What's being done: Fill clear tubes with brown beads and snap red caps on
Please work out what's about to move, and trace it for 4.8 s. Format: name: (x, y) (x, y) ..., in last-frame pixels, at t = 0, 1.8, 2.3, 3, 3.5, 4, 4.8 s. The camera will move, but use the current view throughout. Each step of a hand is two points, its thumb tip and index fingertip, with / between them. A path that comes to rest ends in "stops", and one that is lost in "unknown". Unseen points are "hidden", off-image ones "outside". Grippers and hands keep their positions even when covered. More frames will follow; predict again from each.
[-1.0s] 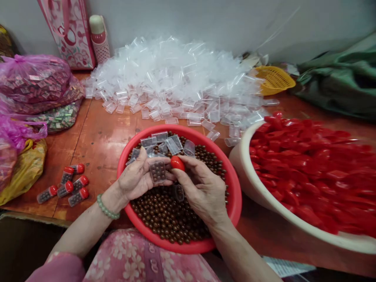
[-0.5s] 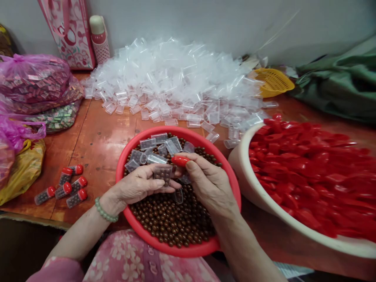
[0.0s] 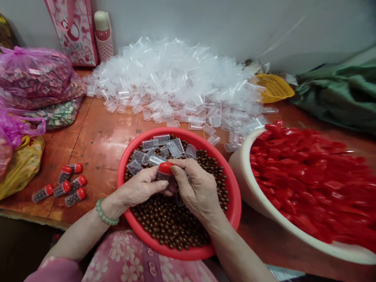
clear tube of brown beads: (164, 177) (153, 195) (108, 188) (47, 178) stops
red cap: (165, 168) (153, 184) (104, 177) (49, 169) stops
clear tube of brown beads: (179, 200) hidden hidden (184, 188) (181, 191) (166, 184) (160, 178)
left hand: (176, 186)/(179, 180) (148, 176)/(155, 172) unknown
right hand: (174, 167)/(166, 164) (150, 199)/(149, 178) (170, 202)/(169, 184) (177, 196)/(179, 180) (171, 204)/(172, 182) (224, 164)/(216, 162) (274, 180)/(291, 170)

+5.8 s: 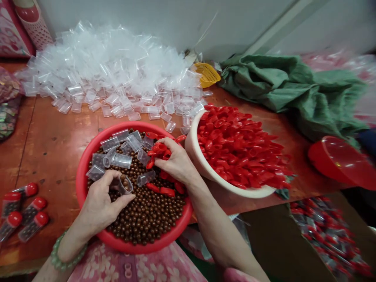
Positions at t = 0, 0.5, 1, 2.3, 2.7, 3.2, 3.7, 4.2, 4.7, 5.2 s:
clear tube of brown beads: (123, 185) (107, 194) (107, 208) (108, 201) (120, 213) (103, 210) (96, 207) (106, 209) (99, 210) (104, 209)
red cap: hidden hidden hidden hidden (138, 209) (119, 212) (116, 198) (100, 202) (98, 202) (102, 204)
left hand: (131, 192)/(126, 181) (132, 201)/(127, 184) (133, 206)/(128, 193) (128, 196)/(124, 191) (144, 207)/(136, 198) (136, 200)/(129, 190) (132, 199)/(125, 186) (136, 206)/(137, 189) (134, 205)/(137, 195) (135, 205)/(139, 196)
right hand: (153, 159)/(153, 149) (148, 177)/(143, 150) (140, 185)/(130, 184) (151, 194)/(149, 196) (145, 182)/(147, 173) (139, 199)/(122, 183) (136, 191)/(126, 185) (130, 186)/(119, 183) (128, 193)/(118, 190) (127, 194)/(121, 195)

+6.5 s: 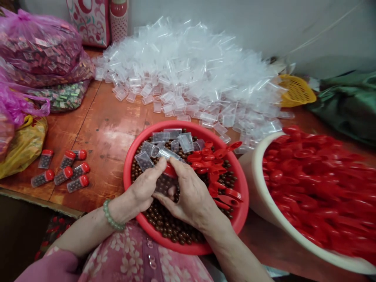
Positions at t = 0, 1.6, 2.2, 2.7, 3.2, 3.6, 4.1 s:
clear tube of brown beads: (165, 183) (161, 209) (59, 164) (51, 163) stops
red cap: (170, 171) (162, 196) (60, 167) (57, 169) stops
clear plastic tube: (144, 161) (144, 161) (141, 161) (160, 188) (152, 177) (161, 186) (171, 198)
left hand: (165, 156)/(174, 178) (155, 178)/(156, 200) (76, 161)/(75, 151) (155, 192)/(161, 190) (148, 178)/(149, 181) (168, 198)/(164, 203) (165, 204)/(169, 203)
right hand: (155, 189)/(168, 158) (155, 200)/(151, 182) (145, 168)/(141, 165) (169, 188)/(157, 187) (219, 189)/(207, 187) (215, 194)/(207, 198) (197, 187)/(186, 179)

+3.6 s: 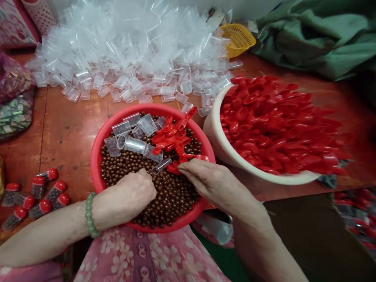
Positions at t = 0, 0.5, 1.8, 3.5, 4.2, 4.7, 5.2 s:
clear plastic tube: (134, 182) (147, 189) (132, 177) (57, 208) (56, 212) (62, 211) (83, 225)
clear plastic tube: (162, 165) (162, 165) (162, 165) hidden hidden (152, 183) (149, 188)
left hand: (145, 189)/(144, 195) (144, 196)/(147, 195) (134, 185)/(135, 175) (73, 217)/(69, 204) (69, 216)/(65, 209) (75, 217)/(72, 206) (96, 232)/(93, 218)
right hand: (182, 170)/(177, 176) (166, 169)/(156, 165) (157, 230)/(152, 238) unknown

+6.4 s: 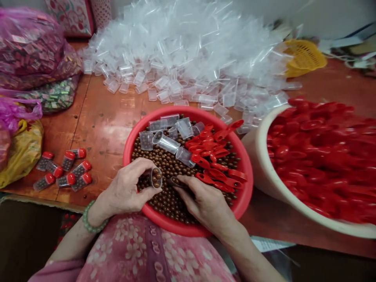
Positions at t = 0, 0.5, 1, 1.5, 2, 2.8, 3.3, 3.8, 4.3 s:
clear plastic tube: (153, 178) (173, 193) (128, 181) (152, 185) (155, 179) (161, 166) (157, 163) (142, 161) (134, 165)
clear plastic tube: (178, 183) (173, 188) (166, 194) (171, 186) (174, 184) stops
clear plastic tube: (186, 157) (186, 157) (186, 157) (186, 157) (186, 157) (186, 157) (197, 155) (206, 175) (191, 178)
left hand: (159, 188)/(160, 173) (172, 200)/(174, 200) (132, 193)/(131, 174) (154, 192)/(161, 179) (156, 185)/(162, 174) (161, 175)/(171, 162) (164, 178)/(168, 155) (142, 164)/(155, 159) (140, 174)/(143, 163)

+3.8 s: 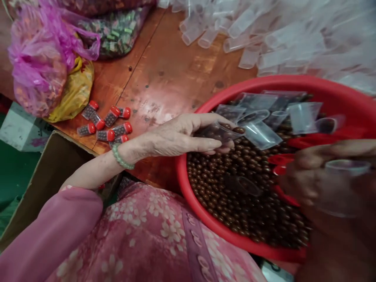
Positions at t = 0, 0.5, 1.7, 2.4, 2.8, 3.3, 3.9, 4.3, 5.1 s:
clear plastic tube: (220, 133) (209, 135) (237, 151) (235, 150) (237, 153) (254, 151) (243, 138) (243, 140) (238, 133)
clear plastic tube: (344, 188) (304, 181) (267, 157) (279, 161) (315, 151) (310, 146) (336, 140) stops
red cap: hidden hidden hidden hidden hidden hidden (332, 169) (343, 165) (269, 138)
left hand: (219, 138)/(247, 136) (213, 148)/(228, 136) (238, 161)/(248, 160) (248, 159)/(262, 153) (269, 169)/(255, 160) (273, 159)/(301, 133) (269, 147)/(261, 138) (271, 152)/(265, 143) (289, 143)/(267, 138)
right hand: (342, 164)/(311, 160) (306, 151)/(285, 150) (249, 162)/(262, 165) (266, 168)/(259, 157) (341, 122)/(307, 120) (349, 113)/(315, 128) (364, 175)/(359, 172) (362, 179)/(337, 175) (270, 159)/(280, 144)

